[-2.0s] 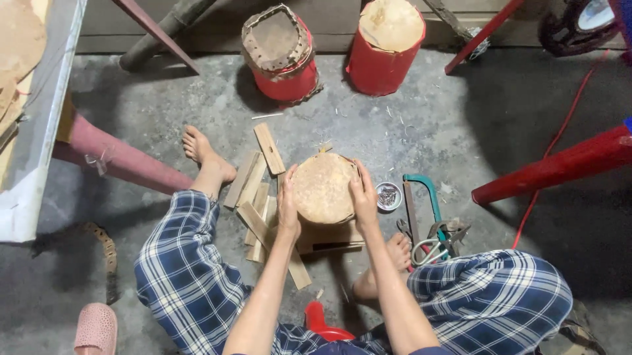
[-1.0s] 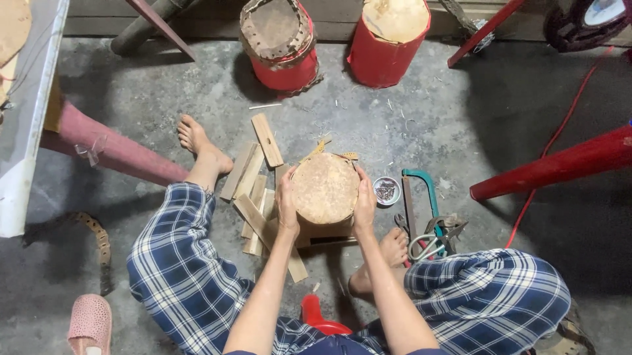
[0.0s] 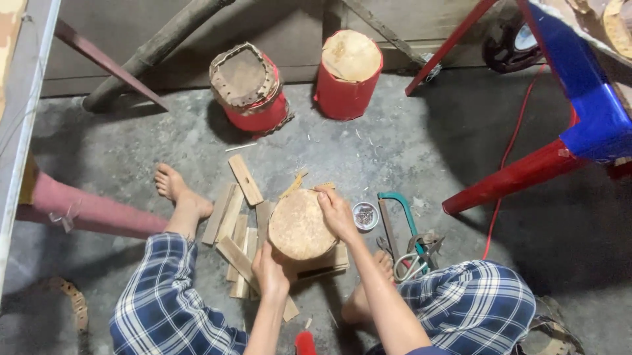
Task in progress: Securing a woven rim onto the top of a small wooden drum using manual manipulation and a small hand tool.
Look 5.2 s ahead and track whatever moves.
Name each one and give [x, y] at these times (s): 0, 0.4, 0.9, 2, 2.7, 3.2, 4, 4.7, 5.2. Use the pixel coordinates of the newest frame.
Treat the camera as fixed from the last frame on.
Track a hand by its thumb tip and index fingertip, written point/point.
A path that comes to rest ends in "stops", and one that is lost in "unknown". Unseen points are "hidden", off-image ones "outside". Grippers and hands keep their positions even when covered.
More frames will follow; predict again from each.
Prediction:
small red drum with hide top: [302, 226] [303, 226] [302, 224] [299, 225] [290, 200] [297, 214] [298, 220] [305, 220] [295, 219]
left hand: [265, 243]/[273, 239] [267, 244]/[278, 241] [264, 233]/[266, 230] [267, 229]/[263, 215] [253, 182]/[253, 179] [262, 211]/[259, 202] [263, 205]/[272, 194] [310, 209]/[300, 187] [268, 204]/[264, 193]
right hand: [321, 195]/[317, 189] [322, 196]/[317, 188] [318, 195]/[310, 189] [325, 200]/[318, 190] [320, 167]/[313, 166] [332, 186]/[322, 180] [325, 207]/[326, 189] [329, 207]/[325, 192] [326, 212]/[329, 197]

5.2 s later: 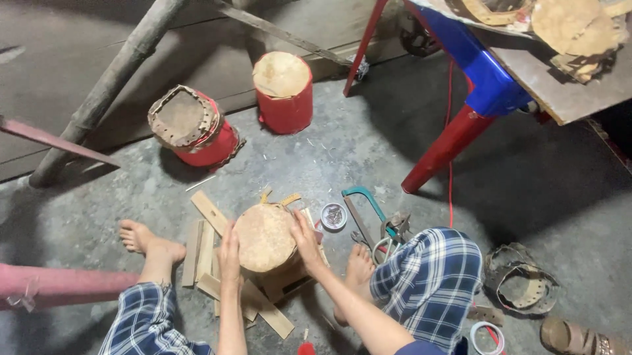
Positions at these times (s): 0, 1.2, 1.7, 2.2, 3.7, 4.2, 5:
yellow woven rim: [496, 8] hidden hidden hidden [219, 232] [241, 234] [255, 235]
left hand: [233, 231]/[229, 222] [221, 247]/[231, 230] [227, 244]/[240, 232] [226, 244]/[239, 232] [186, 209]/[208, 216] [225, 220]/[233, 223] [232, 223]/[244, 229]
right hand: [291, 224]/[293, 209] [305, 194]/[306, 181] [450, 11]/[460, 2] unknown

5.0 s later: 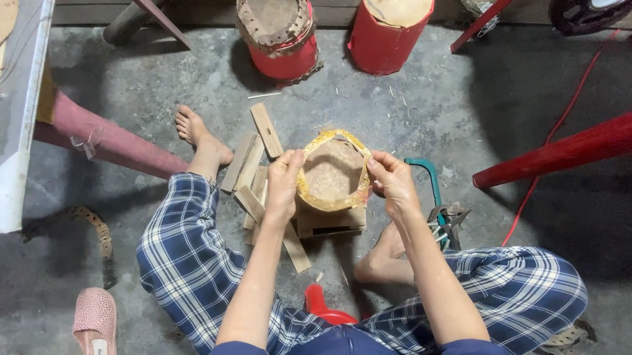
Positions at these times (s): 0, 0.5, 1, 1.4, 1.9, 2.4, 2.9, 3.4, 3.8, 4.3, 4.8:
left hand: [298, 149]/[306, 160] [302, 158]/[305, 154] [304, 163]/[303, 161] [300, 163]/[301, 162] [307, 163]/[302, 163] [300, 160]/[298, 155] [299, 164]/[316, 145] [310, 165]/[318, 146] [312, 160]/[319, 144] [308, 155]/[310, 139] [308, 153]/[313, 148]
right hand: [367, 160]/[367, 157] [366, 166]/[366, 159] [362, 166]/[366, 153] [337, 180]/[354, 145] [335, 183]/[354, 145] [335, 185]/[354, 145] [337, 185]/[353, 146] [343, 176]/[357, 142] [333, 186]/[350, 146] [328, 194]/[349, 147] [327, 194]/[350, 145]

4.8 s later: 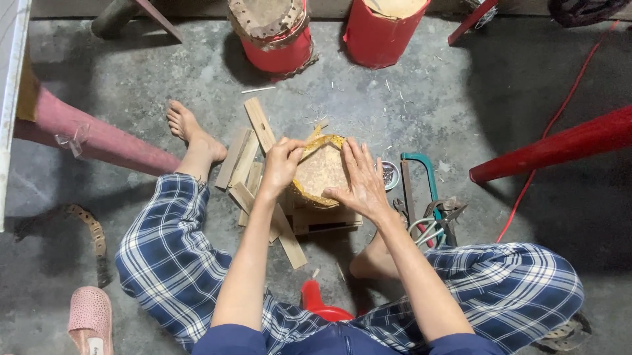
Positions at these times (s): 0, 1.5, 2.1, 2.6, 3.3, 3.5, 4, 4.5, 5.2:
yellow woven rim: [322, 170] [324, 169] [323, 170] [320, 169] [314, 176] [320, 178] [318, 179] [331, 192] [333, 194]
large metal scissors: [432, 229] [432, 229] [432, 229] [432, 229] [432, 229] [432, 229] [474, 232] [540, 236] [358, 237]
left hand: [302, 151]/[307, 146] [301, 173]/[303, 169] [294, 170]/[300, 171] [290, 162]/[293, 162] [285, 166]/[285, 161] [291, 169]/[288, 162] [292, 169]/[290, 158] [298, 173]/[294, 167] [313, 175]/[310, 167]
right hand: [321, 193]/[343, 143] [322, 192]/[344, 142] [322, 191]/[344, 143] [514, 161]/[522, 151] [503, 193]/[506, 189] [465, 199]/[467, 196] [481, 234]/[481, 231] [556, 248]/[534, 227] [361, 259]/[354, 253]

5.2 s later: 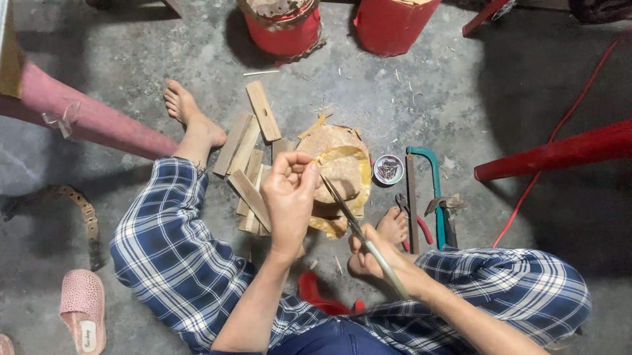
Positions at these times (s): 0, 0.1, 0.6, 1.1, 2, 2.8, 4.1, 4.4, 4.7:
yellow woven rim: [338, 189] [334, 187] [337, 203] [345, 199] [356, 203] stops
large metal scissors: [361, 235] [362, 233] [383, 221] [370, 225] stops
left hand: [317, 169]/[315, 160] [318, 170]/[315, 163] [328, 177]/[324, 169] [341, 178]/[334, 172] [351, 183]/[346, 178] [354, 187]/[349, 180] stops
right hand: [362, 257]/[354, 249] [363, 257]/[354, 247] [383, 233]/[368, 232] [364, 250]/[358, 230] [364, 231]/[364, 234] [367, 253]/[360, 227] [363, 228]/[366, 235] stops

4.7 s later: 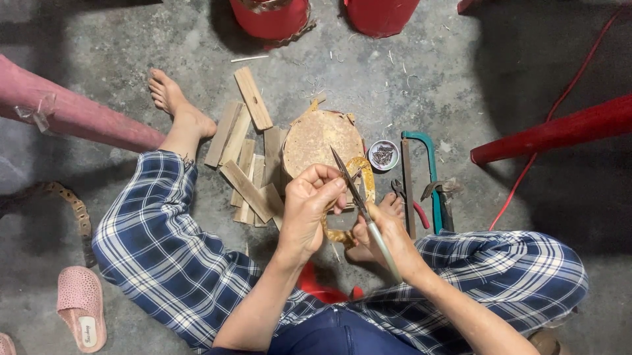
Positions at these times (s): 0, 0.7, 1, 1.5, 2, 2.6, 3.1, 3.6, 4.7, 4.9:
yellow woven rim: [348, 200] [320, 176] [319, 173] [319, 175] [321, 174] [325, 167] [324, 154] stops
large metal scissors: [366, 216] [465, 170] [454, 204] [448, 202] [446, 210] stops
left hand: [345, 180]/[339, 177] [300, 147]/[297, 141] [299, 148]/[295, 139] [291, 150]/[288, 141] [290, 151]/[290, 152] [279, 136]/[283, 143] [287, 130]/[291, 132] [290, 133]/[289, 135] [290, 135]/[289, 137] [289, 130]/[289, 128]
right hand: [354, 221]/[358, 226] [456, 164]/[460, 175] [452, 210]/[465, 225] [435, 211]/[451, 224] [389, 158]/[385, 164] [370, 160]/[369, 168] [362, 149]/[360, 159] [363, 151]/[363, 133] [357, 159]/[346, 118] [356, 159]/[346, 120]

